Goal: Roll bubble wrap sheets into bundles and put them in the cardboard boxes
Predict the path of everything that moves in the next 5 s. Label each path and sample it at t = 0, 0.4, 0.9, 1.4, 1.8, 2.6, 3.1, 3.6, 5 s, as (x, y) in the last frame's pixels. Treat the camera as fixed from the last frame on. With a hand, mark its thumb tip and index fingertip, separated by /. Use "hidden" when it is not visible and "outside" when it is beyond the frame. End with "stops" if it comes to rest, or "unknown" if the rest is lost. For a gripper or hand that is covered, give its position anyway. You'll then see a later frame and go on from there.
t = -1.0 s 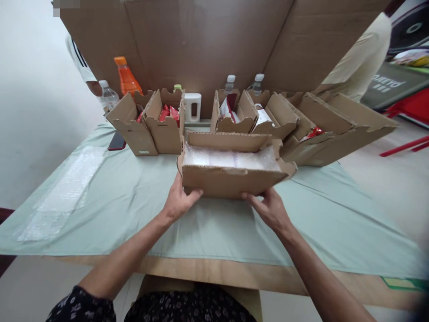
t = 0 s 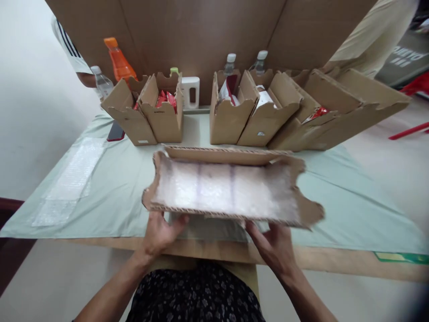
cardboard box filled with bubble wrap: (228, 188) (198, 172) (191, 148) (192, 123) (200, 88) stops
cardboard box with red packets: (163, 109) (163, 109) (163, 109) (163, 109) (163, 109) (163, 109) (163, 109) (161, 116) (226, 143)
left hand: (190, 211)/(176, 188) (185, 213)/(164, 190) (209, 218)/(191, 187) (210, 179)/(202, 157) (214, 167)/(212, 156) (211, 200)/(211, 182) (211, 200)/(210, 182) (188, 178)/(193, 177) (200, 187)/(203, 173)
right hand: (245, 219)/(248, 216) (225, 184)/(229, 169) (210, 154)/(208, 142) (214, 154)/(210, 152) (214, 156)/(209, 155) (198, 157)/(193, 145) (177, 129)/(171, 113) (174, 123)/(173, 127) (242, 170)/(242, 168)

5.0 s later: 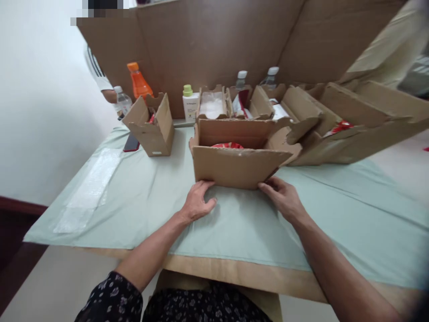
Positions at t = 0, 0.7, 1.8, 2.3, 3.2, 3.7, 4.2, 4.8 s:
clear bubble wrap sheet: (90, 186) (90, 186) (101, 180) (112, 183) (110, 186) (113, 182) (110, 182) (106, 176)
left hand: (213, 199)/(216, 185) (205, 200)/(207, 188) (99, 194)/(101, 195) (104, 194)/(106, 197) (75, 214)/(83, 204) (100, 219)/(98, 217) (100, 208)/(102, 211) (104, 195)/(105, 198)

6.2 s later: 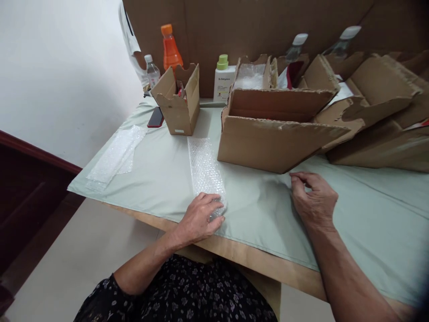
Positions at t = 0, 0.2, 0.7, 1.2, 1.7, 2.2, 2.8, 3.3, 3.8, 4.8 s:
clear bubble wrap sheet: (206, 173) (209, 176) (224, 197) (219, 225) (215, 239) (209, 226) (223, 233) (216, 224) (226, 201) (238, 217)
left hand: (219, 216)/(224, 208) (228, 220)/(232, 211) (249, 271)/(252, 254) (203, 216)/(208, 216) (201, 199)/(197, 208) (206, 203)/(207, 209) (210, 207)/(215, 214) (212, 204)/(212, 210) (205, 214)/(206, 219) (182, 188)/(178, 187)
right hand: (294, 177)/(287, 177) (277, 183)/(273, 183) (258, 197)/(253, 195) (225, 192)/(217, 183) (206, 209)/(197, 213) (208, 207)/(203, 205) (225, 198)/(224, 209) (216, 211)/(215, 211) (249, 174)/(254, 186) (297, 214)/(303, 206)

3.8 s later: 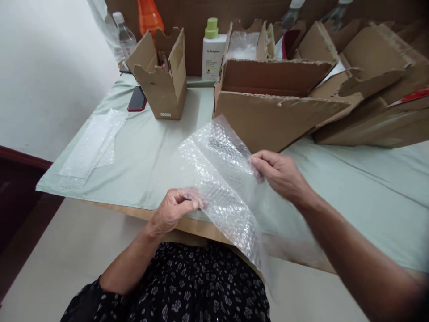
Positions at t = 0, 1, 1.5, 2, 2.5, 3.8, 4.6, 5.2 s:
clear bubble wrap sheet: (223, 188) (234, 201) (237, 188) (243, 189) (239, 190) (240, 188) (249, 190) (250, 182)
left hand: (201, 203)/(203, 209) (175, 177)/(170, 177) (180, 164)/(179, 167) (228, 182)/(233, 164) (211, 183)/(206, 161) (214, 204)/(215, 184) (189, 190)/(193, 187) (192, 168)/(192, 171)
right hand: (246, 157)/(251, 170) (289, 193)/(294, 186) (288, 175)/(294, 160) (244, 175)/(247, 154) (270, 182)/(278, 165) (303, 216)/(295, 196) (334, 215)/(324, 220) (318, 198)/(314, 200)

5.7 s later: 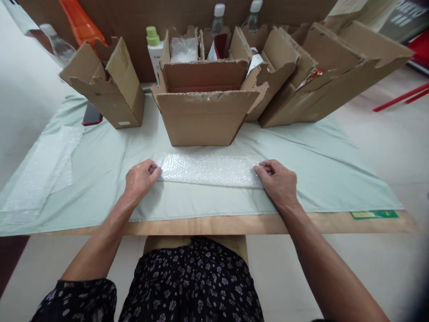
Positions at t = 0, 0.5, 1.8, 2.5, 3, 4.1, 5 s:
clear bubble wrap sheet: (209, 170) (208, 169) (208, 167) (206, 165) (206, 168) (166, 189) (157, 177)
left hand: (157, 169)/(156, 169) (156, 169)/(155, 164) (188, 187)/(190, 171) (179, 180)/(179, 164) (159, 177)/(168, 172) (143, 163)/(153, 152) (145, 200)/(143, 186)
right hand: (256, 167)/(259, 166) (255, 164)/(258, 160) (230, 184)/(227, 170) (226, 180)/(225, 166) (246, 183)/(239, 179) (179, 233)/(169, 227) (170, 194)/(168, 180)

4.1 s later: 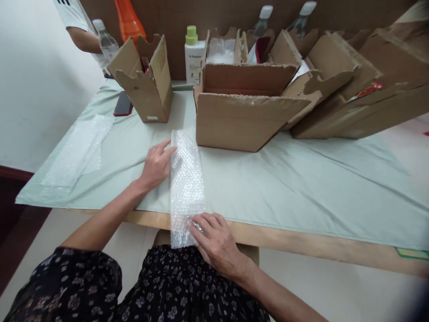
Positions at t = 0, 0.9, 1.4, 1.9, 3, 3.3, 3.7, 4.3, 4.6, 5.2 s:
clear bubble wrap sheet: (187, 188) (180, 175) stops
left hand: (168, 159)/(177, 149) (166, 195)/(167, 182) (170, 197)/(168, 182) (171, 199)/(174, 191) (176, 198)/(178, 191) (178, 197)/(179, 192) (179, 193)/(181, 188) stops
right hand: (197, 234)/(188, 227) (192, 194)/(191, 179) (189, 208)/(186, 206) (191, 198)/(188, 195) (192, 200)/(188, 197) (192, 199)/(189, 196) (195, 199)/(191, 194) (197, 198)/(192, 190) stops

